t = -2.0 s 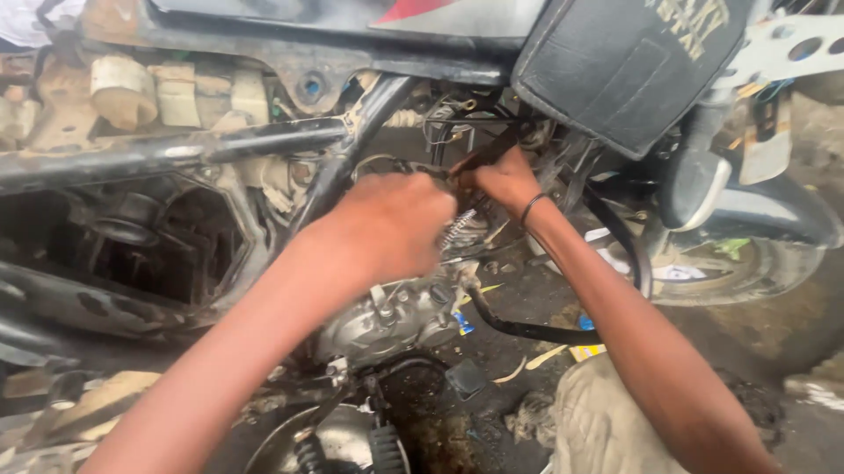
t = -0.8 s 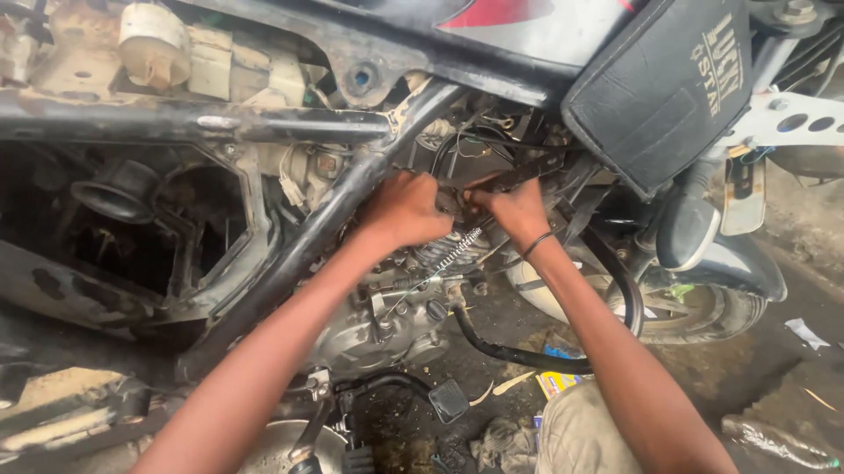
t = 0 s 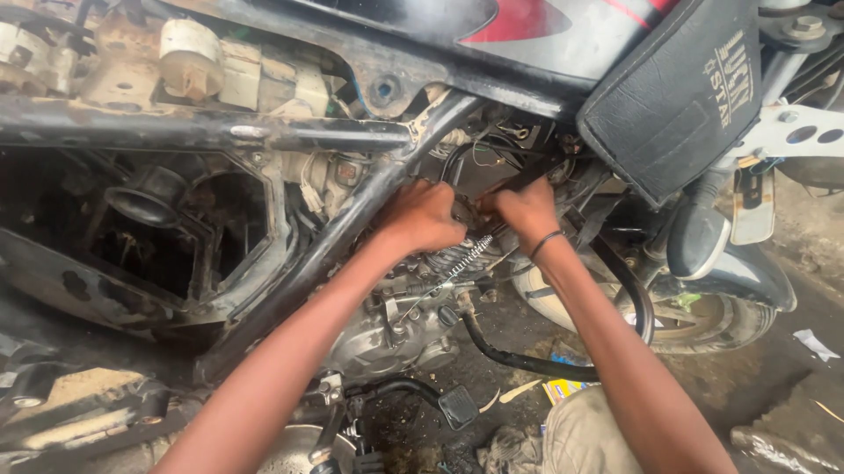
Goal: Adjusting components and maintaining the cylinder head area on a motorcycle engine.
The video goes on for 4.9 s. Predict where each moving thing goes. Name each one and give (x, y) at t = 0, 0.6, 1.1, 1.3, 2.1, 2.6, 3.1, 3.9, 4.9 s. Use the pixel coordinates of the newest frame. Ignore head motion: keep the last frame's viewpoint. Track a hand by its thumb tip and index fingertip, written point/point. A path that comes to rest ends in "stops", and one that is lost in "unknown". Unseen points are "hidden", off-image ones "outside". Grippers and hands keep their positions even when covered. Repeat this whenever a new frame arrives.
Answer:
flat metal hacksaw blade: (521, 179) (515, 185) (511, 178) (509, 178) (487, 175) (529, 171) (535, 172) (540, 172) (555, 183)
left hand: (457, 228)/(443, 206) (453, 228)/(439, 212) (452, 228)/(437, 212) (454, 226)/(439, 210) (445, 227)/(432, 218) (451, 200)/(451, 182) (476, 190)/(465, 178) (472, 191)/(466, 186) (515, 211)/(529, 204)
right hand: (491, 202)/(489, 186) (474, 201)/(474, 187) (474, 199)/(478, 185) (472, 198)/(474, 183) (472, 199)/(473, 185) (486, 180)/(481, 170) (497, 168)/(492, 161) (493, 180)/(488, 171) (517, 184)/(509, 187)

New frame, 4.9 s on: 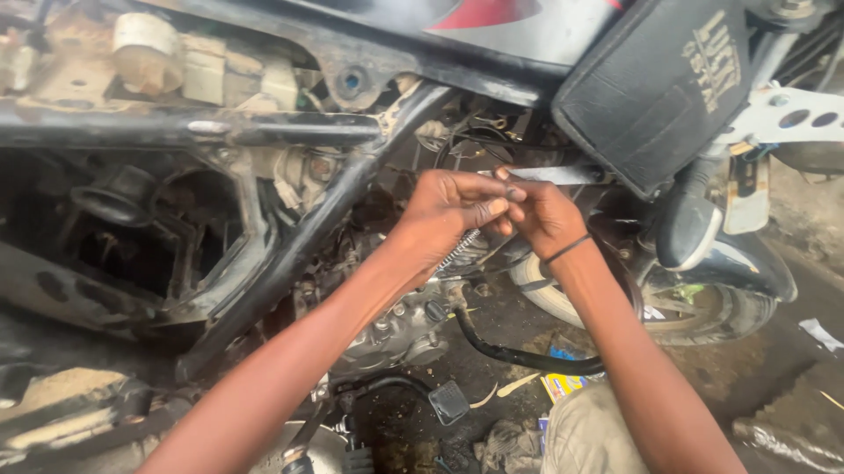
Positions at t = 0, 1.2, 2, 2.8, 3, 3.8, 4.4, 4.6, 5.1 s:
flat metal hacksaw blade: (547, 174) (554, 180) (547, 177) (533, 172) (514, 173) (484, 174) (466, 163) stops
left hand: (504, 205)/(518, 197) (560, 232)/(573, 225) (465, 177)/(465, 195) (433, 201)/(431, 186) (406, 200)/(410, 183) stops
right hand: (508, 176)/(500, 180) (519, 182)/(514, 182) (496, 187)/(491, 176) (481, 179)/(481, 172) (468, 183)/(474, 179) (456, 181)/(460, 177) (447, 179)/(450, 173) (449, 184)/(457, 178) (449, 179)/(454, 168)

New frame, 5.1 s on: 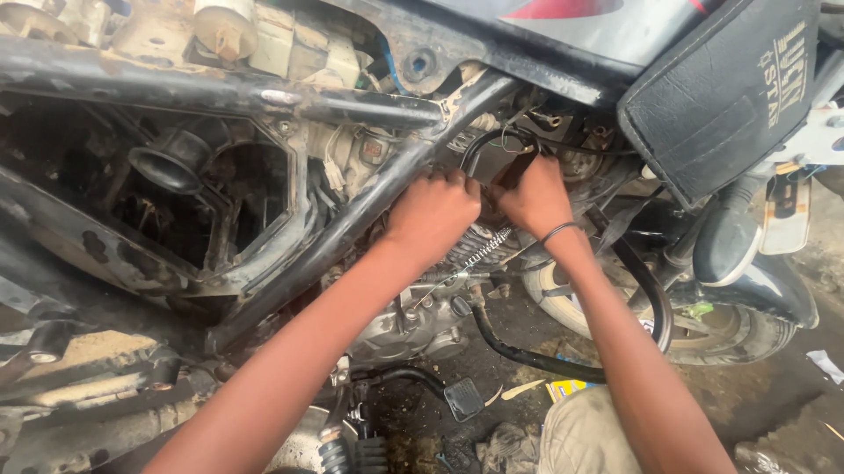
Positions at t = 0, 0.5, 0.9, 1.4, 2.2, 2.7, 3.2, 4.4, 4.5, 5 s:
flat metal hacksaw blade: (516, 169) (530, 164) (531, 164) (535, 168) (529, 175) (517, 175) (524, 172) (530, 175) (534, 174) (543, 169)
left hand: (453, 205)/(456, 189) (452, 200)/(458, 182) (460, 200)/(451, 179) (466, 183)/(459, 167) (458, 165)/(462, 148) (458, 166)/(463, 150) (456, 167)/(458, 162) (453, 175)/(458, 177) (461, 165)/(466, 167) (476, 159)/(482, 161)

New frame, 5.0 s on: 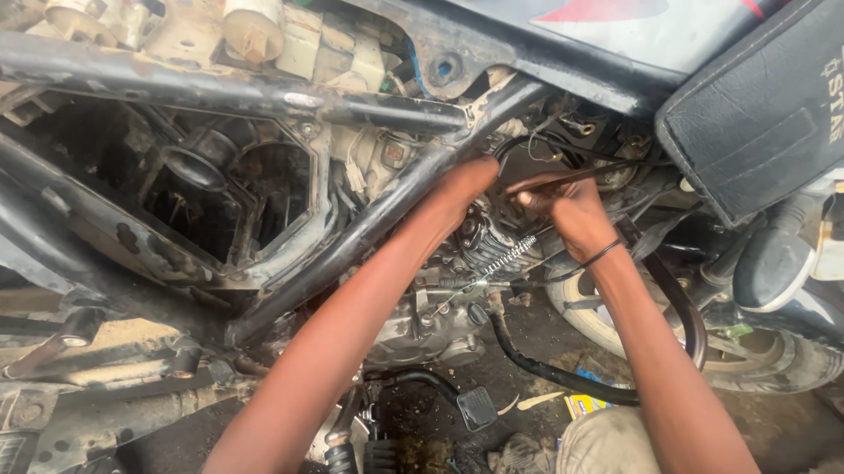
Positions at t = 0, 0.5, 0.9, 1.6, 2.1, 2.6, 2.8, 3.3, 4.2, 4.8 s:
flat metal hacksaw blade: (564, 178) (599, 177) (592, 181) (584, 180) (563, 182) stops
left hand: (496, 165)/(502, 167) (501, 189)/(499, 165) (504, 211)/(495, 151) (492, 183)/(497, 153) (492, 178)/(500, 155) (492, 172)/(496, 174) (497, 168)/(496, 175) (495, 168)/(496, 174) (491, 173)/(494, 170) (489, 177)/(496, 165)
right hand: (523, 200)/(517, 183) (552, 192)/(543, 175) (560, 202)/(545, 187) (539, 188)/(535, 182) (521, 188)/(516, 183) (515, 180)/(515, 174) (517, 178)/(516, 168) (519, 182)/(514, 178) (519, 184)/(515, 179) (519, 187)/(519, 183)

